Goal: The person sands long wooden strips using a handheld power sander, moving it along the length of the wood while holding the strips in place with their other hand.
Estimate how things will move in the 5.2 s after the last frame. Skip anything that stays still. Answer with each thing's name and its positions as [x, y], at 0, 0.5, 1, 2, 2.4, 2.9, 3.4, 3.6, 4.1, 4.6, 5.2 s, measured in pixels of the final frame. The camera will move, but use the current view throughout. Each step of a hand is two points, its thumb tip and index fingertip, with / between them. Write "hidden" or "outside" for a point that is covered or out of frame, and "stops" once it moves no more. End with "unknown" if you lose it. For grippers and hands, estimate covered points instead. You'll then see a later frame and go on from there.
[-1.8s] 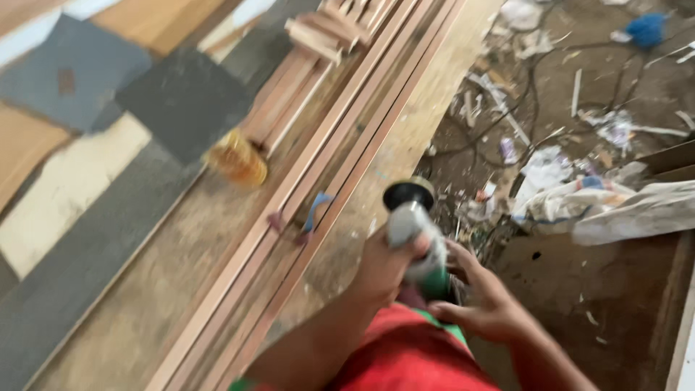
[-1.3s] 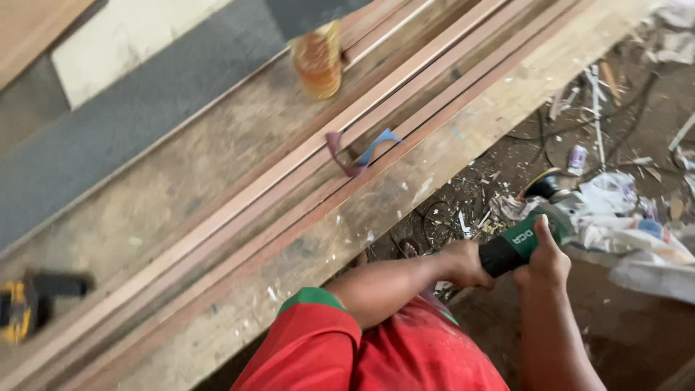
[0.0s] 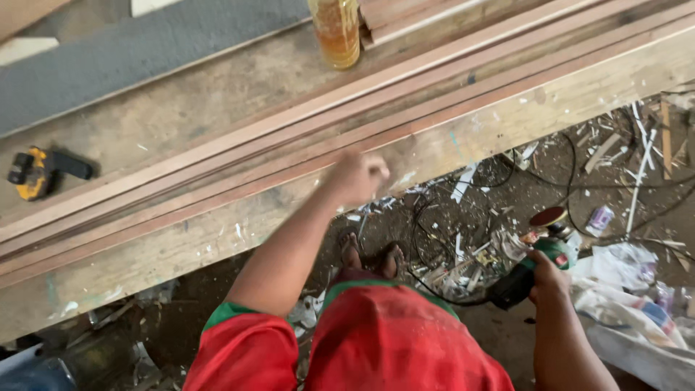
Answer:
green and black power sander: [532, 264] [532, 264] [487, 233] [436, 185] [434, 179] [429, 177] stops
red and blue sandpaper scrap: [369, 148] [383, 170] [381, 177] [376, 172] [375, 169] [374, 174] stops
left hand: [381, 175]/[383, 181] [375, 184]/[370, 191] [364, 193]/[368, 190] [368, 205]/[370, 199] [369, 208]/[370, 202] [369, 207]/[371, 199] stops
right hand: [518, 246]/[537, 262] [523, 253]/[535, 250] [462, 238]/[477, 220] [428, 199]/[437, 167] [428, 191]/[433, 159] [421, 194]/[427, 161] [419, 194]/[427, 157] [417, 196]/[427, 159] stops

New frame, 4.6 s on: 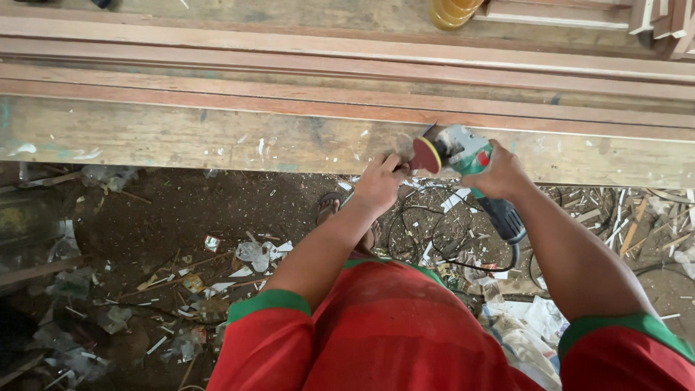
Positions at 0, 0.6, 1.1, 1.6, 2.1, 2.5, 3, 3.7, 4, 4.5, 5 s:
green and black power sander: [478, 172] [476, 173] [473, 175] [473, 176] [467, 182] [472, 176] [471, 175] [489, 202] [475, 203] [460, 198] [460, 199]
left hand: [398, 179]/[408, 170] [400, 178]/[409, 170] [396, 177]/[405, 170] [398, 177]/[399, 178] stops
right hand: [456, 187]/[480, 153] [458, 187]/[481, 153] [453, 189]/[476, 158] [462, 187]/[481, 158] [452, 196]/[471, 166] [456, 192]/[477, 161] [454, 191]/[476, 162] [509, 185]/[497, 193] [457, 212]/[480, 188] [449, 207]/[468, 184] [449, 208]/[469, 186]

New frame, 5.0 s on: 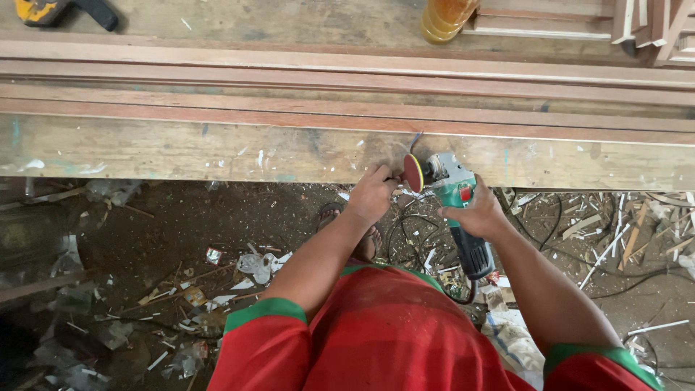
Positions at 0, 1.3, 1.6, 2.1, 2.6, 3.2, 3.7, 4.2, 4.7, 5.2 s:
green and black power sander: [458, 203] [462, 202] [462, 200] [461, 200] [464, 201] [533, 237] [553, 245] [553, 256] [546, 270] [584, 364]
red and blue sandpaper scrap: [407, 155] [408, 159] [407, 159] [408, 157] [407, 157] [433, 142] [433, 142] [433, 142] [404, 160] hidden
left hand: [393, 185]/[394, 186] [395, 185]/[397, 184] [395, 184]/[396, 184] [394, 181]/[395, 183] [394, 181]/[393, 182] [494, 239]/[489, 156] [537, 233]/[529, 169] [569, 212]/[575, 194] [402, 188]/[386, 156] [483, 240]/[471, 229]
right hand: [448, 212]/[467, 191] [448, 211]/[470, 187] [445, 211]/[474, 179] [448, 210]/[481, 174] [449, 213]/[476, 178] [496, 249]/[565, 200] [510, 263]/[557, 206] [503, 267]/[517, 222] [545, 282]/[534, 235] [588, 373]/[575, 338]

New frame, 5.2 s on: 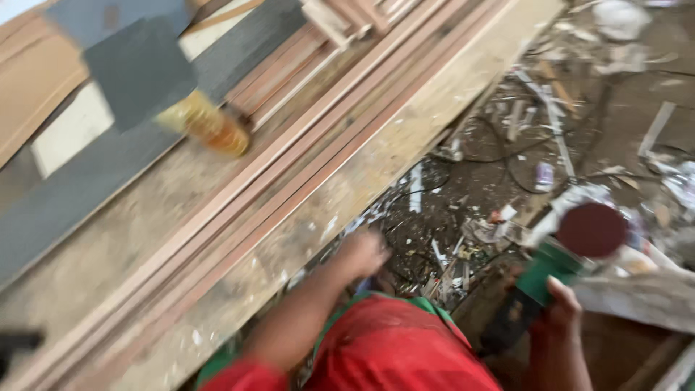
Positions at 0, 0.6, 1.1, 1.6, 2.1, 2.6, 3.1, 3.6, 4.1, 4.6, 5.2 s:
green and black power sander: [548, 277] [517, 267] [415, 261] [385, 318] [374, 327] [379, 321] [375, 316] [368, 317] [394, 319] [246, 377] outside
long wooden strip: [299, 195] [299, 195] [226, 270] [260, 237] [291, 209] [307, 194] [294, 215] [283, 237] [298, 248] outside outside
long reddish wooden strip: hidden hidden hidden hidden [282, 211] [298, 196] [282, 215] [274, 237] [188, 319] stops
left hand: [396, 252]/[385, 249] [302, 270]/[291, 254] [204, 300]/[193, 287] [200, 300]/[194, 284] [199, 298]/[194, 286] [204, 297]/[197, 286] [198, 323]/[199, 296] [207, 315]/[201, 293] [223, 318]/[219, 302] outside/[215, 358] outside
right hand: [553, 284]/[529, 258] [532, 250]/[499, 241] [413, 255]/[408, 244] [388, 316]/[380, 301] [376, 327]/[371, 311] [382, 318]/[373, 305] [379, 316]/[373, 303] [370, 315]/[365, 301] [418, 318]/[397, 298] unknown

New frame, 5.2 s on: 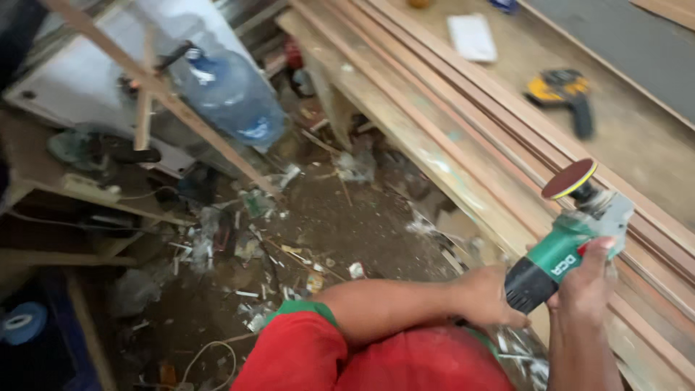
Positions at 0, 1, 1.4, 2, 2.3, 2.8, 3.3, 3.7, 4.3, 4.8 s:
green and black power sander: [563, 245] [448, 245] [392, 274] [385, 258] [368, 180] [310, 68] [297, 41] [292, 35] [295, 35] [330, 72]
long wooden strip: [472, 185] [472, 185] [458, 180] [441, 174] [410, 119] [356, 59] [339, 29] [339, 29] [339, 29] [353, 30]
left hand: [529, 328]/[517, 288] [328, 36]/[342, 32] unknown
right hand: [609, 238]/[569, 235] [460, 235]/[484, 251] [402, 262]/[417, 293] [380, 238]/[411, 272] [354, 172]/[396, 186] [291, 67]/[334, 70] [279, 46]/[315, 40] [275, 39]/[309, 34] [275, 37]/[312, 36] [310, 71]/[346, 74]

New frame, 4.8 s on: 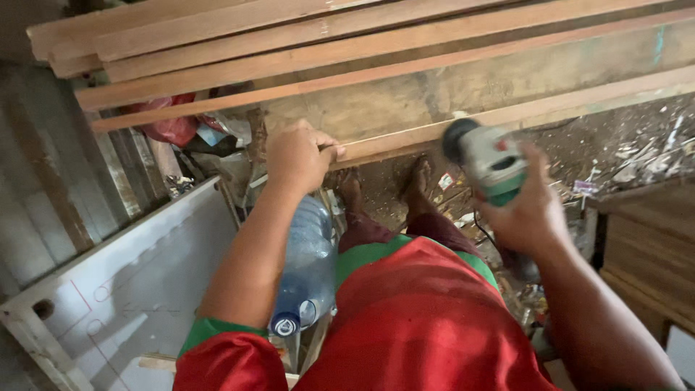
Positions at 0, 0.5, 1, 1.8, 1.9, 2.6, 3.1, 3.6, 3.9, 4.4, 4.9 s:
green and black power sander: [494, 174] [394, 188] [417, 184] [499, 161] [551, 153] [487, 167] outside outside [671, 129] outside outside
long wooden strip: [516, 113] [503, 119] [503, 119] [627, 95] [652, 91] [649, 104] [641, 102] [638, 94] [668, 87] outside outside
left hand: [340, 148]/[339, 146] [325, 143]/[327, 143] [316, 136]/[320, 131] [347, 149]/[333, 133] [353, 150]/[337, 137] [344, 150]/[330, 149] [340, 153]/[316, 158] [331, 151]/[316, 153] [347, 146]/[324, 139] [674, 83]/[658, 60] [672, 78]/[656, 53]
right hand: [473, 202]/[513, 151] [398, 227]/[414, 166] [409, 226]/[428, 166] [484, 196]/[515, 141] [531, 186]/[570, 139] [497, 203]/[515, 148] outside outside [688, 165]/[694, 108] outside outside

